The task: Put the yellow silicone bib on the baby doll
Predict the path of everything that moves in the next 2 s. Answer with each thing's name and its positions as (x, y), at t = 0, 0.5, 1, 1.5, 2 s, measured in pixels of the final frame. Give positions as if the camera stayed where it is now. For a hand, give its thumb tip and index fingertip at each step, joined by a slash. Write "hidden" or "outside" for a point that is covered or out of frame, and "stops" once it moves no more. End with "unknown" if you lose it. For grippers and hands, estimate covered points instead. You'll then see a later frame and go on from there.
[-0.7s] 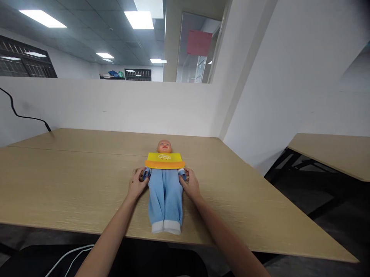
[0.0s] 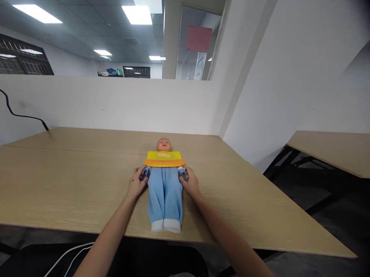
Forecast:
left hand: (146, 177)/(146, 166) (143, 173)/(141, 165) (142, 157)/(145, 160) (149, 148)/(155, 151) (151, 146)/(157, 148)
right hand: (182, 176)/(181, 167) (187, 173)/(188, 168) (185, 159)/(185, 160) (179, 149)/(174, 151) (175, 147)/(173, 150)

